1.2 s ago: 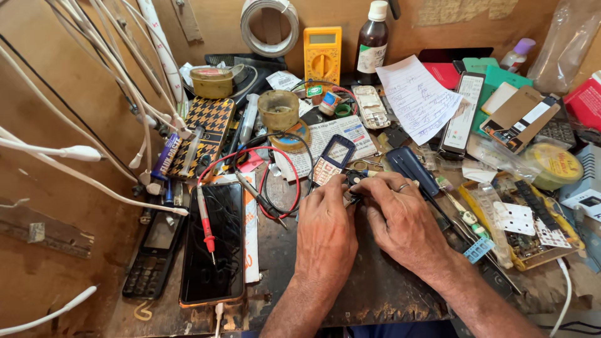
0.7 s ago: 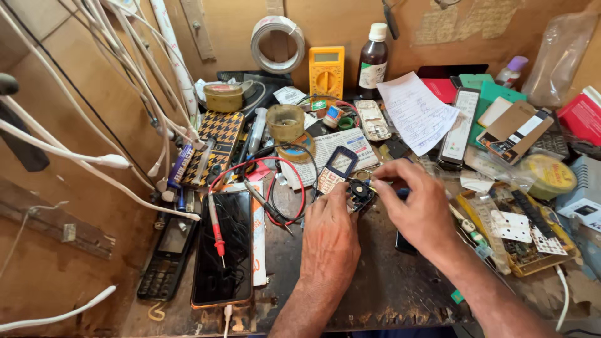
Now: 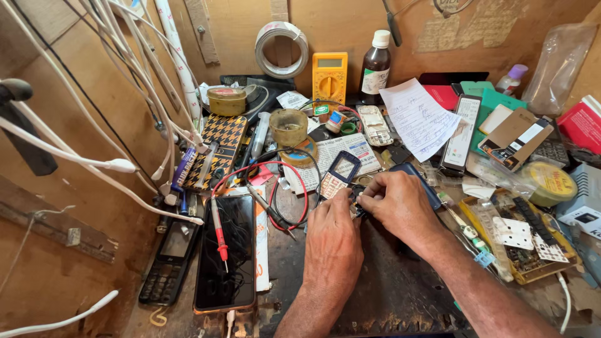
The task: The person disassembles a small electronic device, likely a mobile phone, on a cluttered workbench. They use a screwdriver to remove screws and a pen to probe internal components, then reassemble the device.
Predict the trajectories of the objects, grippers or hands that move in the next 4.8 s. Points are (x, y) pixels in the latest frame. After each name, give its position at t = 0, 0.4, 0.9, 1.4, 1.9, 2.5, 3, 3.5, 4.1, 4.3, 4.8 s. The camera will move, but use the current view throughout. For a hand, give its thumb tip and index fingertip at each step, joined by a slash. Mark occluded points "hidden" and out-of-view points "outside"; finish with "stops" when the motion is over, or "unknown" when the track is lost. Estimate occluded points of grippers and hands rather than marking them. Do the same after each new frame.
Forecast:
black tweezers: hidden hidden hidden hidden hidden hidden hidden (449, 205) (426, 210) (416, 216) (412, 226)
right hand: (362, 199)/(373, 196) (363, 197)/(372, 194) (361, 199)/(371, 194) (399, 180)/(406, 180) (403, 218)/(413, 209) (429, 202)/(438, 200) (447, 206)/(458, 206) (444, 211)/(455, 208) (425, 214)/(427, 206) (408, 219)/(413, 210) (399, 226)/(401, 211)

